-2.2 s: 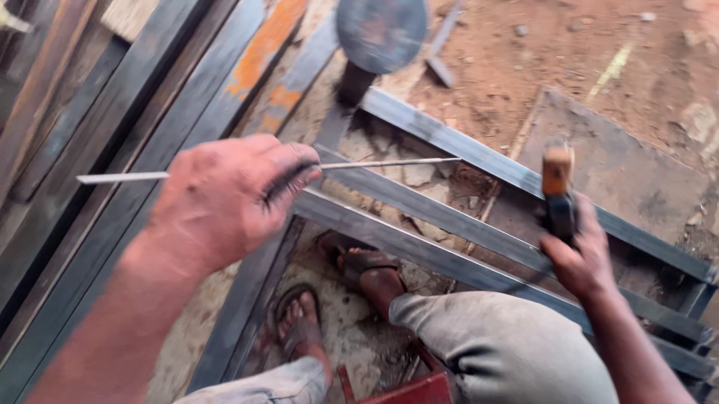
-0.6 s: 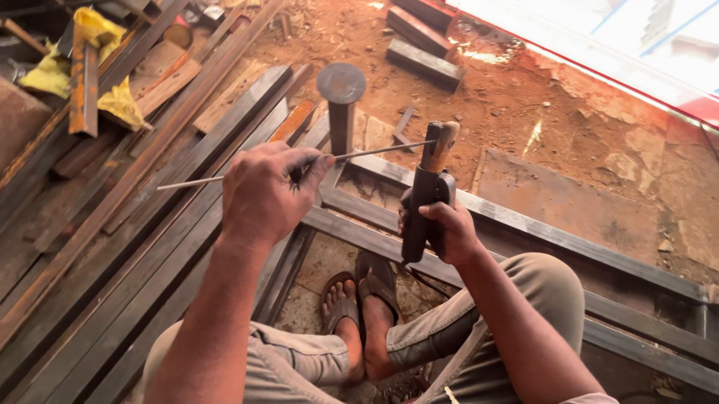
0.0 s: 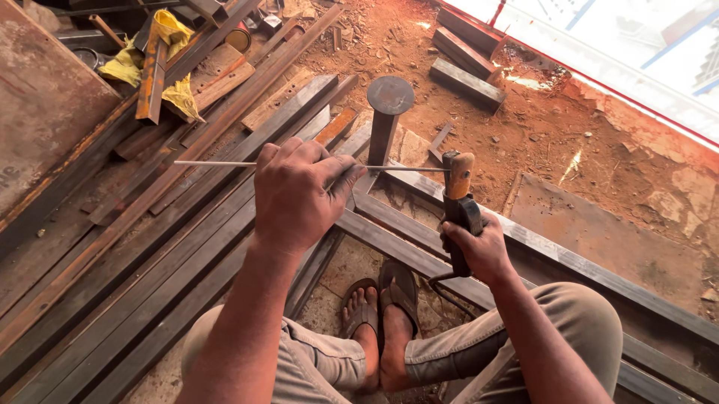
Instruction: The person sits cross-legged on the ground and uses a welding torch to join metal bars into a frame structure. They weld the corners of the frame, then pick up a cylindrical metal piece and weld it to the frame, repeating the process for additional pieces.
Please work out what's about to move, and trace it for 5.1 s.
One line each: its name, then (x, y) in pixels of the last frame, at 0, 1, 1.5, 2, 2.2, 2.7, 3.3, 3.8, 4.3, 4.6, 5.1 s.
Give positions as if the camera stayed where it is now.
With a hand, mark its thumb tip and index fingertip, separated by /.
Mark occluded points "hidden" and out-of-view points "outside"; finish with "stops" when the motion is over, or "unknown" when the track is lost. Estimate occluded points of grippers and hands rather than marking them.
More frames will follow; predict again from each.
black electrode holder with orange jaw: (460, 211) (493, 245) (448, 246) (426, 252) (445, 243) (422, 238) (428, 237) (424, 234) (415, 235) (389, 228) (414, 237)
thin welding rod: (312, 166) (390, 174) (413, 177) (407, 188) (420, 184) (408, 179) stops
left hand: (365, 170)/(348, 160) (370, 131)/(348, 104) (339, 110)/(325, 106) (350, 135)/(339, 125) (353, 135)/(339, 125) (360, 140)/(349, 130) (365, 149)/(352, 140) (406, 272)/(393, 260) (394, 273)/(382, 261) (374, 260)/(372, 234) (388, 267)/(385, 247)
right hand: (446, 227)/(447, 229) (491, 255)/(473, 248) (422, 261)/(447, 257) (407, 260)/(426, 251) (419, 258)/(443, 248) (400, 257)/(427, 243) (406, 253)/(432, 241) (399, 254)/(426, 239) (395, 258)/(422, 242) (369, 250)/(412, 227) (391, 258)/(403, 239)

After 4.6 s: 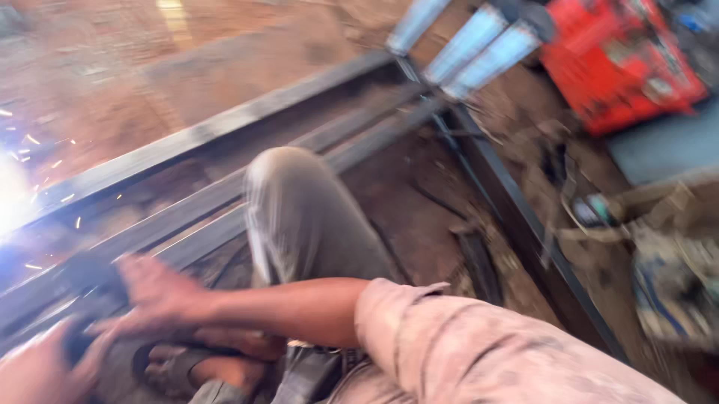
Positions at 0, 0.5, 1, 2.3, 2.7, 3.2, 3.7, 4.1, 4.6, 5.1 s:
black electrode holder with orange jaw: (95, 290) (123, 274) (138, 265) stops
thin welding rod: (15, 242) (19, 241) (22, 240) (40, 243) (31, 235) (38, 244) (27, 241) (33, 248) stops
left hand: (122, 329)/(95, 309) (128, 331)/(110, 314) (153, 314)/(132, 317) stops
right hand: (95, 338)/(122, 259) (120, 321)/(124, 280) (146, 294)/(158, 253) (150, 296)/(159, 258) (148, 290)/(160, 250) (144, 297)/(155, 256) (146, 295)/(157, 258) (144, 301)/(159, 263) (152, 295)/(159, 254) (146, 296)/(161, 256)

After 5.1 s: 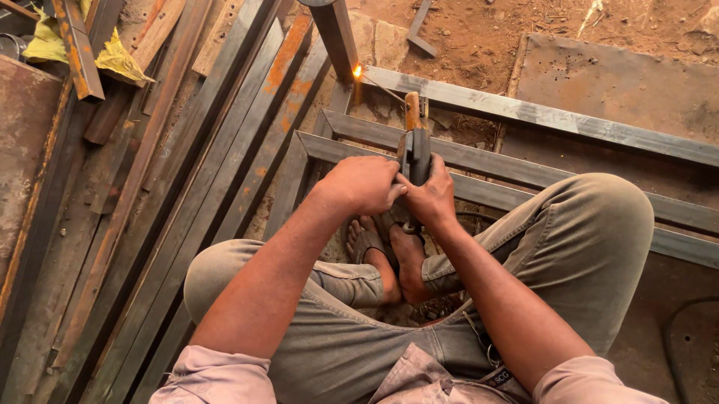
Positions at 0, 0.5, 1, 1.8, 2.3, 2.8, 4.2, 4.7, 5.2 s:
left hand: (402, 190)/(386, 183) (403, 189)/(387, 181) (403, 193)/(385, 185) (405, 193)/(387, 186) (404, 191)/(388, 183) (407, 193)/(387, 186) (405, 191)/(389, 184) (406, 194)/(390, 185) (408, 204)/(387, 197)

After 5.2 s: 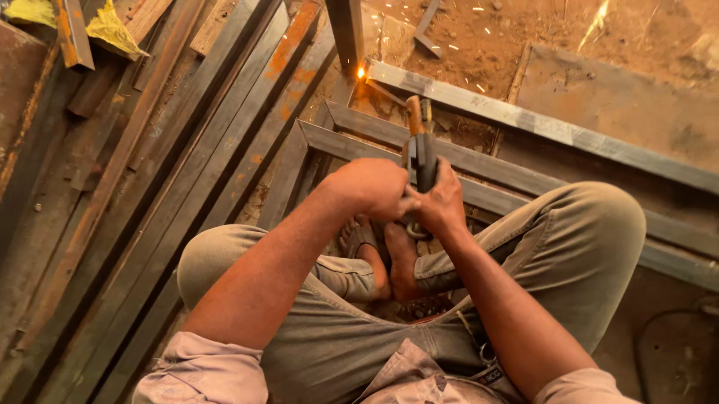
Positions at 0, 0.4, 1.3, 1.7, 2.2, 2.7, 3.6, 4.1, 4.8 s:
black electrode holder with orange jaw: (420, 157) (381, 150) (378, 152) (380, 150) (380, 149) (379, 148) stops
thin welding rod: (385, 92) (321, 100) (329, 100) stops
left hand: (410, 209)/(389, 200) (405, 245)/(386, 218) (401, 229)/(399, 209) stops
right hand: (401, 186)/(427, 162) (407, 200)/(405, 135) (412, 189)/(396, 136) (411, 182)/(397, 138) (409, 182)/(395, 135) (406, 186)/(396, 134) (409, 186)/(395, 132) stops

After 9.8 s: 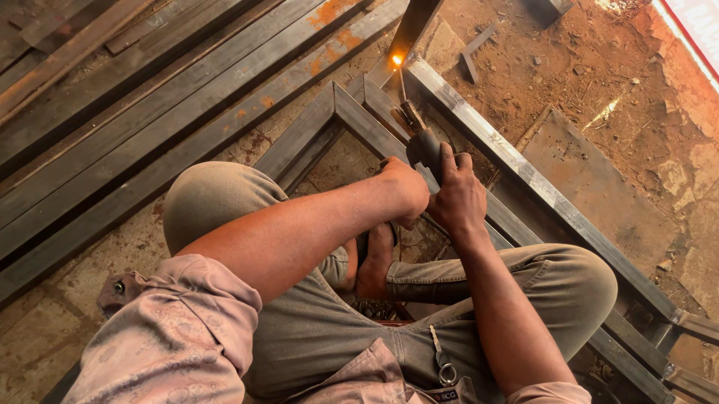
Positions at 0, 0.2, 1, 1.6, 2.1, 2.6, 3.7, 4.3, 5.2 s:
black electrode holder with orange jaw: (424, 146) (423, 145) (425, 146) (422, 146) (428, 147) (443, 145) (485, 145) (477, 142) (453, 141)
thin welding rod: (402, 83) (402, 83) (402, 83) (396, 86) (404, 84) (412, 87) (483, 92) (481, 88) (451, 72)
left hand: (406, 230)/(406, 206) (407, 230)/(406, 207) (403, 225)/(404, 207) (406, 230)/(406, 207) (404, 225)/(405, 208) (405, 217)/(414, 188) (431, 231)/(421, 206) stops
right hand: (426, 189)/(447, 142) (432, 189)/(445, 142) (423, 188)/(447, 141) (424, 189)/(443, 142) (422, 194)/(452, 143) (430, 182)/(462, 148) (462, 161)/(480, 152) (455, 154)/(476, 147) (442, 166)/(467, 152)

